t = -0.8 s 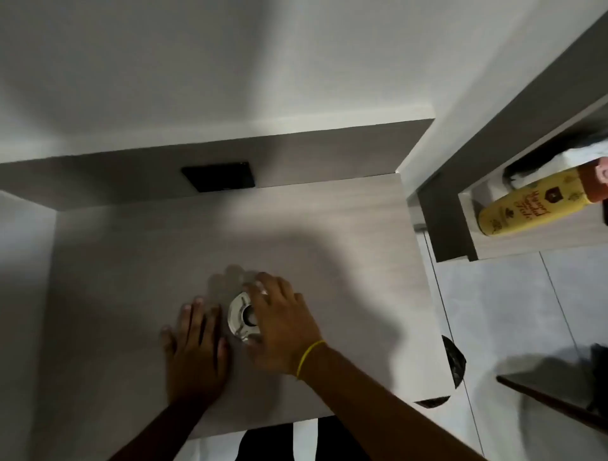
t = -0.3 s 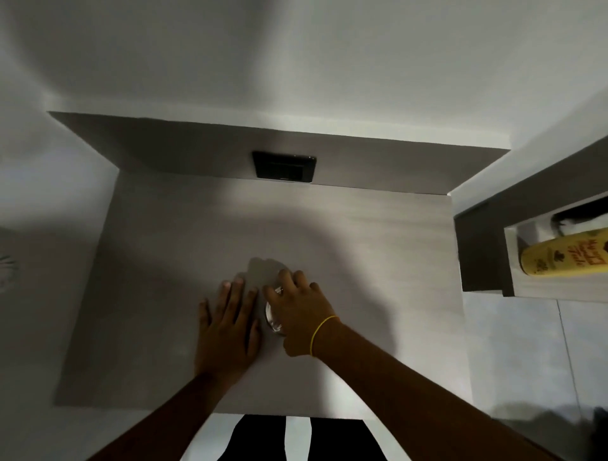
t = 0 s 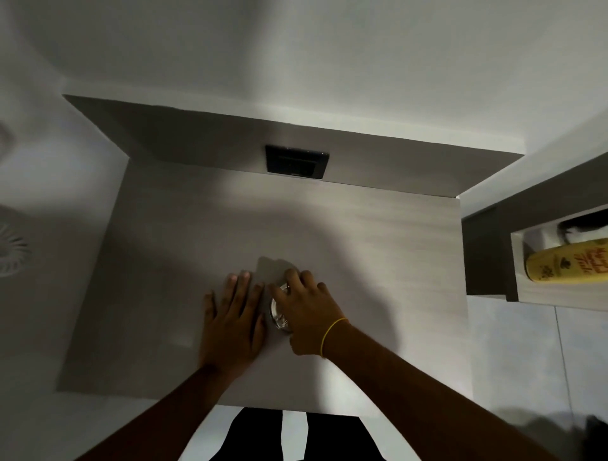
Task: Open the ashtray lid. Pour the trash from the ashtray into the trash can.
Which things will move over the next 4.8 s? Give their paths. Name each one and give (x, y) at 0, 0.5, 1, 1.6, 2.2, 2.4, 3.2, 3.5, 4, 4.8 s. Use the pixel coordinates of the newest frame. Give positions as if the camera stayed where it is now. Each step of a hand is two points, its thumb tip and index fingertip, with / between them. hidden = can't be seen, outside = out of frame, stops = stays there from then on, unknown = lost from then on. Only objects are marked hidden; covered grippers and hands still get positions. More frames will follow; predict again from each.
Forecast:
round metal ashtray lid with center hole: (290, 307) (326, 300) (356, 300) (361, 303) stops
round metal ashtray bowl: hidden (293, 306) (293, 306) (287, 308) (446, 359) (519, 418) (464, 416) (448, 404) (443, 400) (442, 399)
left hand: (259, 316)/(254, 286) (258, 315)/(255, 283) (257, 315)/(253, 284) (259, 314)/(253, 283) (347, 416)/(372, 401) (417, 423)/(448, 412) (440, 417)/(472, 405) stops
right hand: (296, 345)/(275, 287) (319, 325)/(321, 272) (343, 325)/(355, 277) (310, 308)/(302, 283) (459, 381)/(467, 358) (522, 439)/(542, 428) (459, 423)/(472, 394) (444, 418)/(454, 393) (440, 408)/(450, 379) (437, 403)/(450, 397)

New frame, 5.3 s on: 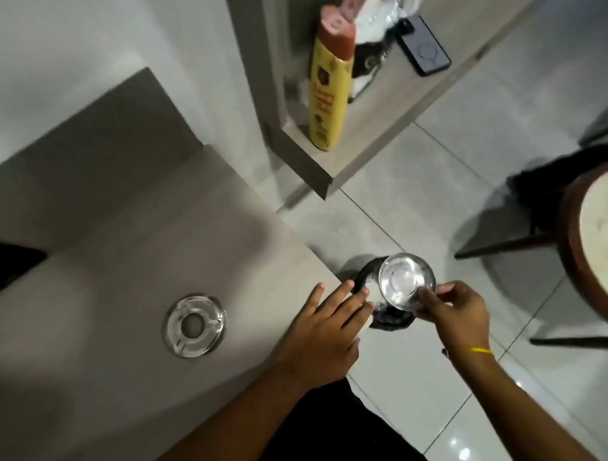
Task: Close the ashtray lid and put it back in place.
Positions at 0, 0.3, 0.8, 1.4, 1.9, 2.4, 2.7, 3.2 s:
round metal ashtray lid with center hole: (194, 325) (194, 325) (194, 325) (194, 325) (188, 323) (118, 378) (114, 387) (127, 382)
round metal ashtray bowl: (407, 281) (280, 297) (105, 394) (103, 401) (97, 401) (97, 401) hidden hidden
left hand: (353, 343)/(367, 303) (328, 364)/(328, 322) (128, 443)/(102, 420) (100, 434)/(67, 414) (99, 439)/(62, 420) (99, 437)/(63, 421) stops
right hand: (421, 287)/(433, 298) (314, 290)/(326, 297) (158, 351)/(159, 359) (147, 364)/(155, 362) (172, 374)/(155, 323) (84, 441)/(91, 364) (85, 447)/(87, 376) (117, 432)/(91, 371)

